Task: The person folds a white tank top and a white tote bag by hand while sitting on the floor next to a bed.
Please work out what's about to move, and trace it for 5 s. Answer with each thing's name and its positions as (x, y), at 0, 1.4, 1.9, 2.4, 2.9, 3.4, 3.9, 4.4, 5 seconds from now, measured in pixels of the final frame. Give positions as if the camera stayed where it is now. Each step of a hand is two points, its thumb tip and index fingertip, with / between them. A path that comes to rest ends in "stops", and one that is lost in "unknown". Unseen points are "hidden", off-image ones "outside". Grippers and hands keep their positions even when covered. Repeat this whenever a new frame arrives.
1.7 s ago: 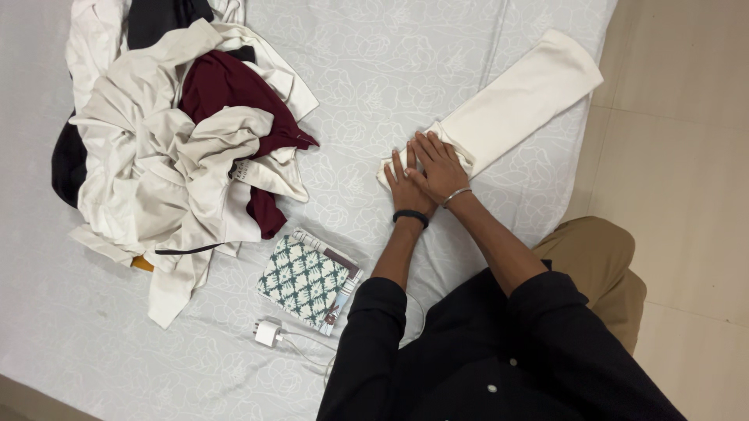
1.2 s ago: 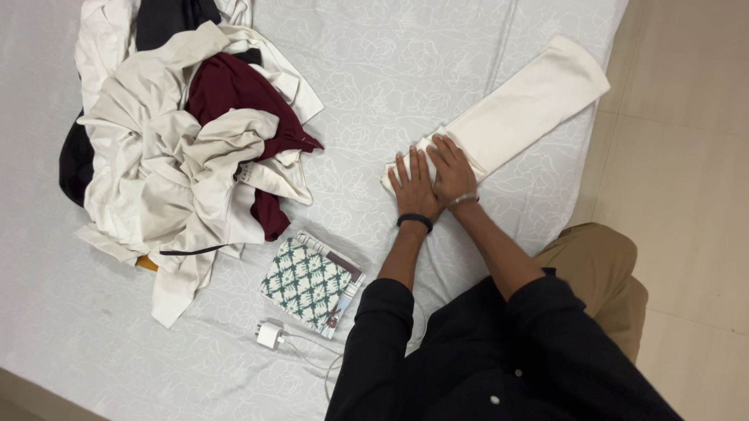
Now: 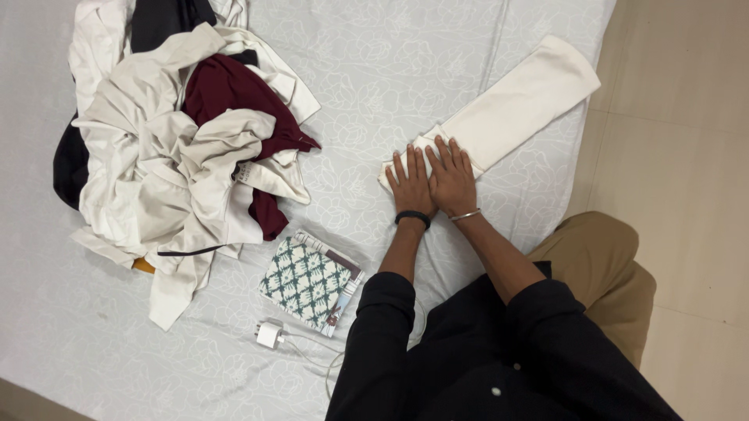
white tank top: (495, 119) (491, 121) (480, 135) (457, 156) (454, 152) (447, 149) stops
left hand: (434, 174)/(417, 148) (413, 172)/(383, 158) (392, 186)/(376, 184) (378, 225)/(353, 221) (377, 217)/(355, 215) (373, 215)/(348, 215) (374, 214)/(350, 214) (382, 218)/(351, 212) (382, 216)/(347, 205)
right hand: (435, 174)/(428, 148) (434, 176)/(440, 153) (427, 187)/(433, 164) (409, 209)/(411, 187) (413, 210)/(413, 190) (415, 212)/(414, 192) (384, 211)/(372, 193) (392, 212)/(394, 183) (401, 213)/(407, 185)

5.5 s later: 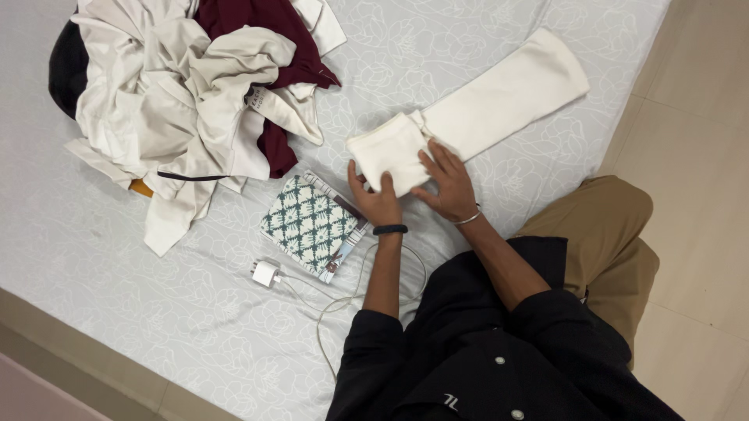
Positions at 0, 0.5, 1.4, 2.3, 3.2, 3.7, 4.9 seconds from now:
white tank top: (468, 115) (466, 123) (483, 107) stops
left hand: (387, 175)/(350, 162) (453, 173)/(410, 138) (475, 159)/(454, 122) (472, 153)/(451, 124) (476, 132)/(473, 100) (439, 110)/(422, 103) (429, 115)/(428, 98)
right hand: (412, 184)/(423, 151) (420, 178)/(426, 158) (449, 160)/(447, 161) (459, 148)/(462, 143) (454, 164)/(448, 159) (450, 154)/(448, 152) (477, 143)/(486, 127)

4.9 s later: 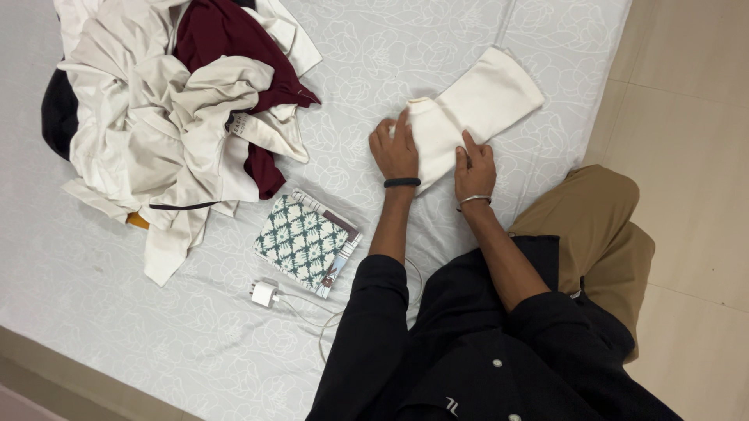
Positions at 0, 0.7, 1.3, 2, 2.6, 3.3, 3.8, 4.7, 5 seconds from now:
white tank top: (460, 117) (460, 113) (455, 110) (453, 113) (435, 117) (446, 112) (444, 116) (431, 129) (429, 143)
left hand: (408, 126)/(405, 110) (449, 146)/(455, 111) (452, 133)/(437, 96) (420, 161)/(369, 142) (441, 144)/(421, 122) (465, 133)/(460, 106) (463, 132)/(463, 108) (422, 149)/(410, 143) (415, 163)/(390, 151)
right hand: (458, 149)/(465, 132) (451, 148)/(457, 125) (440, 153)/(454, 126) (438, 159)/(454, 129) (421, 173)/(424, 164) (460, 150)/(491, 136) (470, 131)/(479, 112) (473, 141)/(473, 130) (456, 151)/(470, 131)

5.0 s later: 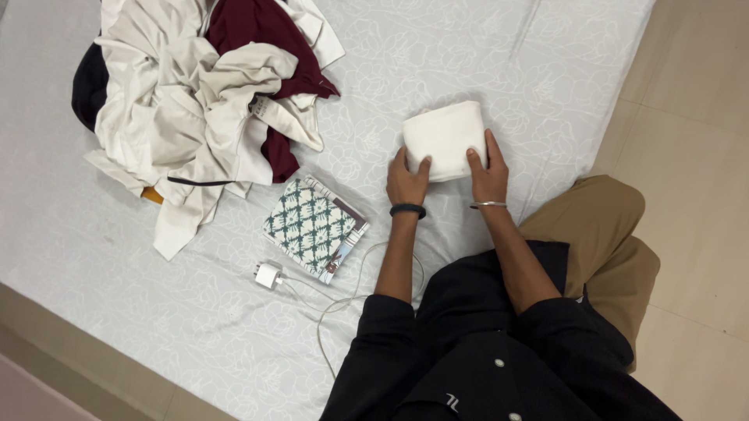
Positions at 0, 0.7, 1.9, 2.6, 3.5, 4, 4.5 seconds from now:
white tank top: (445, 141) (442, 146) (420, 151) (425, 151) (421, 156) (409, 171) (339, 214)
left hand: (429, 160)/(406, 147) (430, 161)/(404, 141) (392, 166)/(365, 173) (408, 161)/(399, 140) (414, 173)/(380, 156) (402, 184)/(369, 165) (347, 230)/(312, 215)
right hand: (471, 151)/(486, 133) (459, 159)/(481, 136) (423, 190)/(423, 166) (441, 169)/(447, 148) (443, 164)/(455, 142) (439, 175)/(445, 154) (389, 211)/(387, 183)

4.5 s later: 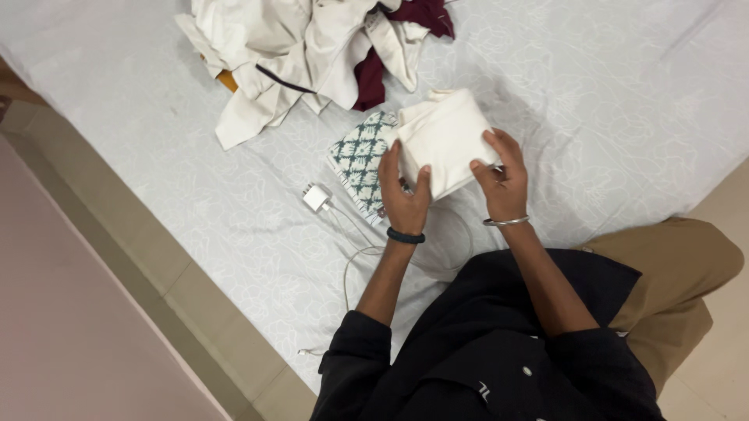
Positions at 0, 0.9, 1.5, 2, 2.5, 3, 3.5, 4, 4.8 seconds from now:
white tank top: (445, 140) (367, 150) (374, 146) (377, 144) (389, 152) stops
white printed tote bag: (396, 49) (396, 49) (396, 49) (396, 49) (396, 49) (402, 25) (422, 31) (448, 76) (612, 104)
left hand: (426, 167)/(397, 140) (372, 176)/(371, 142) (387, 166)/(377, 136) (398, 152)/(384, 120) (449, 100)/(435, 60) (443, 74)/(412, 47) (443, 63)/(442, 61) (500, 98)/(504, 85) (474, 99)/(447, 77)
right hand: (476, 163)/(486, 133) (405, 180)/(399, 160) (411, 183)/(396, 163) (418, 175)/(408, 152) (471, 140)/(473, 114) (494, 127)/(496, 103) (474, 108)/(479, 73) (485, 111)/(477, 91) (700, 117)/(693, 118)

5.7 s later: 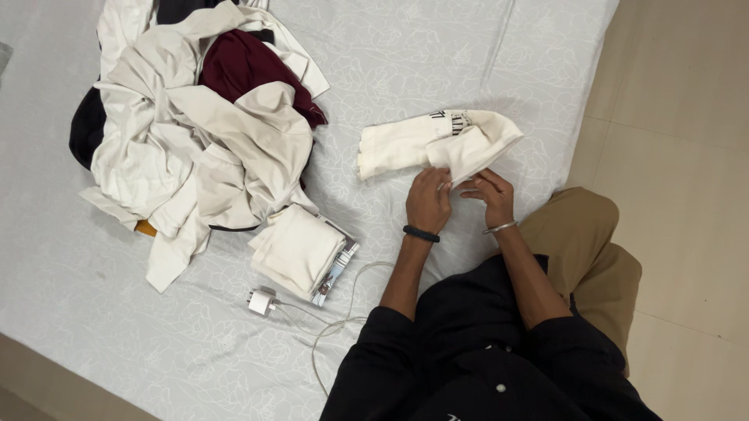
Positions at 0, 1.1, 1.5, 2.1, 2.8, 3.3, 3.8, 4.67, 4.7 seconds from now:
white printed tote bag: (442, 143) (424, 186) (438, 107) (444, 122) (441, 123) (427, 121) (428, 115) stops
left hand: (447, 184)/(447, 181) (415, 201)/(412, 197) (364, 52)/(368, 46) (380, 199)/(387, 186) (378, 209)/(380, 202) (375, 208)/(379, 201) (378, 201)/(384, 183) (383, 205)/(383, 174) (383, 206)/(382, 174)
right hand: (479, 180)/(470, 168) (480, 186)/(470, 174) (544, 67)/(535, 57) (510, 192)/(494, 179) (512, 194)/(502, 187) (498, 185)/(491, 185) (478, 179)/(475, 165) (453, 181)/(455, 156) (452, 182)/(454, 156)

